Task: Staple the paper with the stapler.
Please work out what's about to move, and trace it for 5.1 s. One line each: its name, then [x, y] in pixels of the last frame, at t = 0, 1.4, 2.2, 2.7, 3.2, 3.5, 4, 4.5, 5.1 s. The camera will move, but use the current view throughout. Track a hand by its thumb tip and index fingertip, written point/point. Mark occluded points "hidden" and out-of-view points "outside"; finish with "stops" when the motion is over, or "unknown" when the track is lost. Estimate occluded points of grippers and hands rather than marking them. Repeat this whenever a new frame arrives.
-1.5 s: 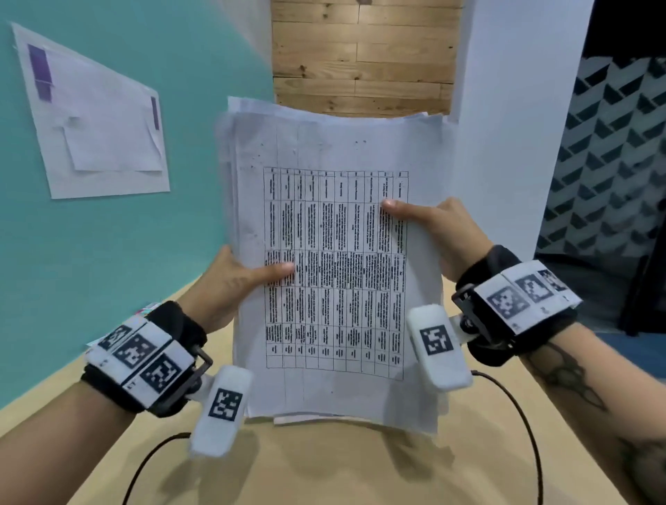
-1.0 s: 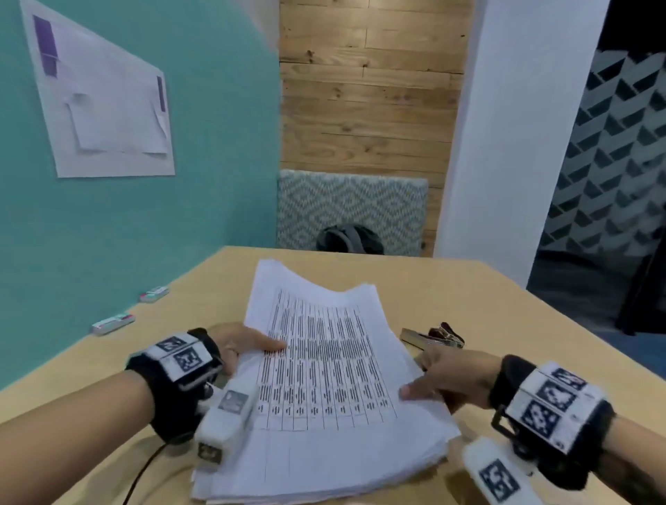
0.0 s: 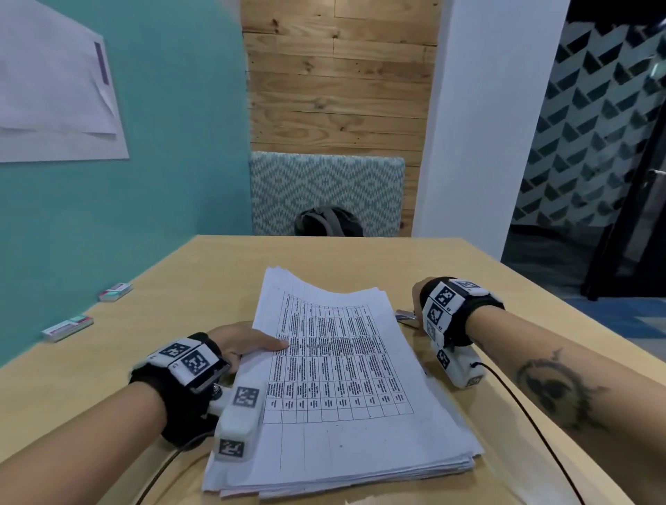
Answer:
silver and green stapler: [408, 319] [529, 416] [543, 414] [536, 413] [563, 274] [545, 126] [473, 216] outside outside
set of printed table sheets: [338, 354] [350, 363] [355, 362] [355, 363] [359, 272] [381, 186] [356, 261] [351, 254] [338, 231]
left hand: [287, 352]/[275, 348] [302, 323]/[274, 325] [308, 342]/[287, 341] [306, 335]/[300, 335] [317, 231]/[319, 216] [319, 147]/[310, 116] [271, 103]/[263, 99] [304, 101]/[307, 107] [316, 91]/[292, 116]
right hand: [430, 330]/[432, 319] [487, 384]/[484, 399] [488, 383]/[484, 396] [487, 383]/[486, 398] [481, 284]/[510, 305] [463, 142]/[458, 157] [423, 222]/[428, 238] outside outside/[311, 44]

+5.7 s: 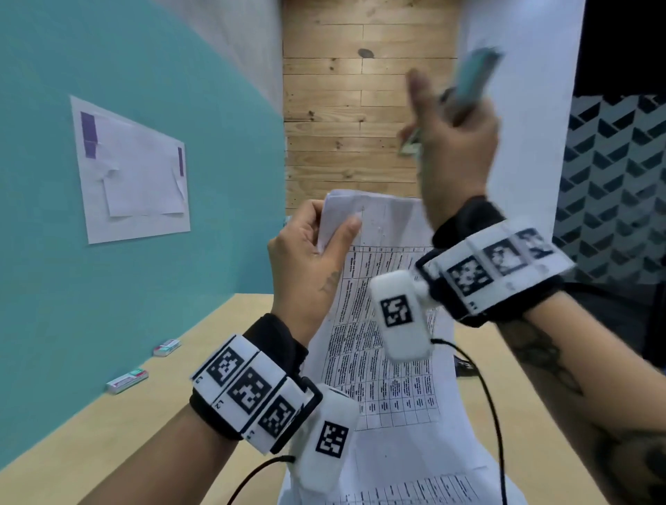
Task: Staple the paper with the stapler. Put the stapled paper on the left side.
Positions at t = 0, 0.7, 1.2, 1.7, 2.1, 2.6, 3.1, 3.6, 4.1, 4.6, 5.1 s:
silver and green stapler: [460, 96] [476, 335] [489, 307] [403, 411] [394, 416] [393, 414] [394, 413] [395, 416] [458, 345] [522, 264] [513, 280]
set of printed table sheets: [375, 335] [416, 334] [424, 300] [217, 405] [202, 425] [198, 430] stops
set of printed table sheets: [406, 491] [406, 491] [406, 491] [406, 491] [406, 491] [406, 491] [406, 491] [410, 447] [420, 425] [444, 324] [439, 328]
left hand: [361, 213]/[352, 216] [352, 203]/[354, 195] [338, 304]/[332, 294] [153, 393]/[144, 392] [142, 407]/[118, 407] [317, 381]/[305, 389] [333, 382]/[316, 375] [357, 384]/[335, 391] [350, 362]/[341, 363] [368, 289]/[351, 270] [372, 186]/[340, 137]
right hand: [408, 71]/[424, 109] [447, 322]/[444, 326] [459, 300]/[465, 308] [406, 439]/[414, 429] [399, 443]/[408, 430] [396, 440]/[400, 423] [398, 439]/[402, 426] [399, 440]/[416, 426] [437, 353]/[445, 360] [485, 259]/[487, 271] [481, 271]/[485, 288]

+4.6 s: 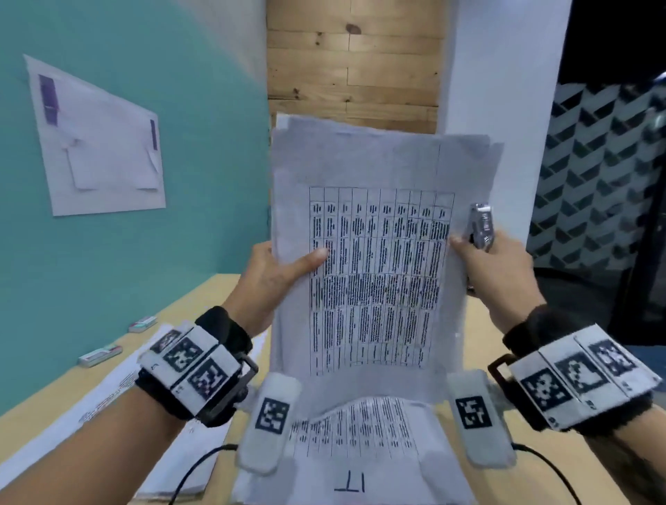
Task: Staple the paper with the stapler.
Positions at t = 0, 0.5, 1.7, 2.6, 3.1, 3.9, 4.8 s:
silver and green stapler: [480, 237] [471, 253] [557, 99] [357, 74] [344, 80] [513, 275] [464, 279]
set of printed table sheets: [375, 276] [373, 288] [374, 282] [365, 282] [366, 281] [390, 296] [365, 268]
left hand: [333, 260]/[320, 243] [336, 157]/[304, 105] [321, 149]/[311, 142] [327, 154]/[327, 150] [324, 159]/[327, 147] [352, 150]/[331, 136] [291, 242]/[296, 241]
right hand: [447, 233]/[448, 245] [442, 243]/[446, 261] [528, 68]/[512, 111] [320, 56]/[346, 114] [307, 54]/[335, 125] [485, 255]/[492, 235] [429, 271]/[445, 287]

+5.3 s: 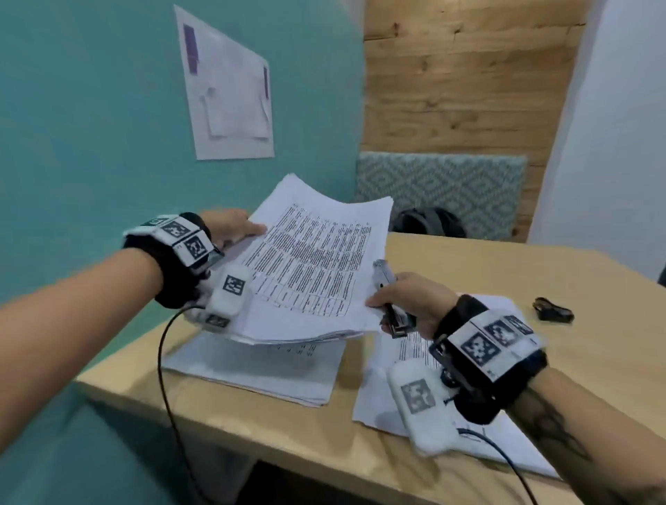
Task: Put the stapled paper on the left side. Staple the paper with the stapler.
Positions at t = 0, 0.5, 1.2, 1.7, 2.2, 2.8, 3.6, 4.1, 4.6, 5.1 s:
silver and green stapler: [391, 297] [354, 334] [356, 341] [544, 318] [556, 348] [550, 345] [570, 359] outside [634, 125] [394, 301]
set of printed table sheets: [307, 262] [270, 311] [267, 326] [319, 315] stops
printed sheet marked IT: [458, 364] [458, 364] [458, 364] [458, 364] [458, 364] [480, 360] [480, 355] [578, 289] [620, 272] [477, 382]
printed sheets with red lettering: hidden hidden hidden hidden hidden hidden hidden [448, 361] [448, 361] [404, 443]
left hand: [264, 233]/[260, 239] [225, 312]/[244, 296] [225, 315]/[222, 292] [377, 319]/[369, 316] [416, 330]/[389, 317] [417, 334]/[392, 327] [388, 305]/[388, 326] [387, 320]/[388, 320] [384, 313]/[384, 329] [404, 316]/[403, 329]
right hand: [373, 304]/[387, 300] [335, 346]/[343, 339] [333, 348]/[341, 349] [519, 326]/[538, 328] [530, 348]/[541, 349] [518, 342]/[532, 352] [541, 376]/[573, 383] outside [640, 132]/[639, 137] [405, 301]/[393, 298]

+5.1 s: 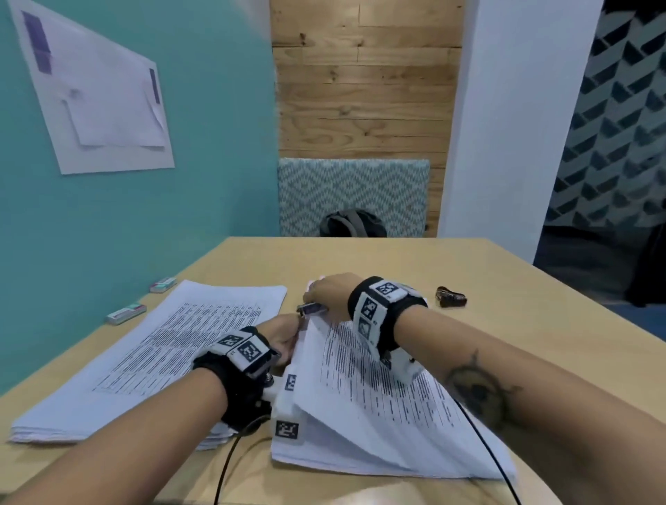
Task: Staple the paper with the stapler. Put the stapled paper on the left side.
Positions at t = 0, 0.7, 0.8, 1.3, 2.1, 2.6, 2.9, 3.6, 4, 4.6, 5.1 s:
silver and green stapler: [311, 308] [461, 301] [457, 267] [474, 230] [527, 123] outside [347, 8] outside [471, 257] [480, 262] [380, 274]
printed sheet marked IT: [380, 380] [377, 303] [377, 272] [380, 244] [383, 240] [397, 247] [399, 248] [377, 246] [380, 251] [388, 245] [265, 257]
printed sheets with red lettering: [333, 450] [337, 417] [325, 386] [380, 249] [383, 244] [397, 252] [400, 253] [378, 250] [380, 255] [387, 249] [267, 260]
left hand: [323, 322]/[323, 335] [330, 289]/[337, 269] [325, 254]/[331, 234] [318, 214]/[303, 202] [322, 112]/[321, 128] [325, 124]/[333, 137] [326, 127]/[324, 147] [321, 123]/[324, 149] [311, 114]/[315, 132] [328, 237]/[323, 247] [203, 238]/[205, 245]
right hand: [321, 308]/[310, 306] [428, 299]/[444, 314] [432, 264]/[442, 267] [448, 234]/[453, 218] [484, 102]/[484, 113] outside/[341, 24] outside/[335, 50] outside [455, 228]/[454, 217] [455, 246]/[474, 250] [354, 273]/[356, 282]

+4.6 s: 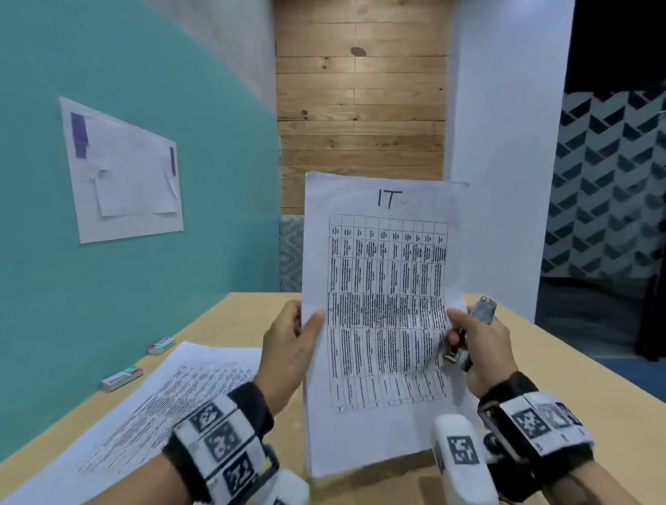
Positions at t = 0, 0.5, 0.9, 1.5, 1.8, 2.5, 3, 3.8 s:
silver and green stapler: [472, 328] [377, 341] [267, 382] [271, 399] [280, 408] [432, 402] [355, 416] [357, 444]
printed sheet marked IT: [383, 314] [266, 327] [168, 402] [175, 423] [192, 421] [359, 424] [358, 433] [358, 433]
printed sheets with red lettering: [383, 317] [266, 330] [168, 406] [175, 426] [192, 424] [359, 426] [358, 435] [358, 435]
left hand: [326, 305]/[322, 313] [207, 304]/[208, 312] [124, 385]/[112, 395] [117, 431]/[101, 428] [134, 448]/[121, 437] [296, 463]/[306, 415] [295, 487]/[310, 416] outside/[297, 485]
right hand: [448, 311]/[466, 316] [352, 339]/[354, 348] [253, 388]/[253, 400] [252, 419]/[269, 416] [259, 423]/[274, 431] [416, 419]/[440, 419] [336, 425]/[356, 414] outside/[408, 470]

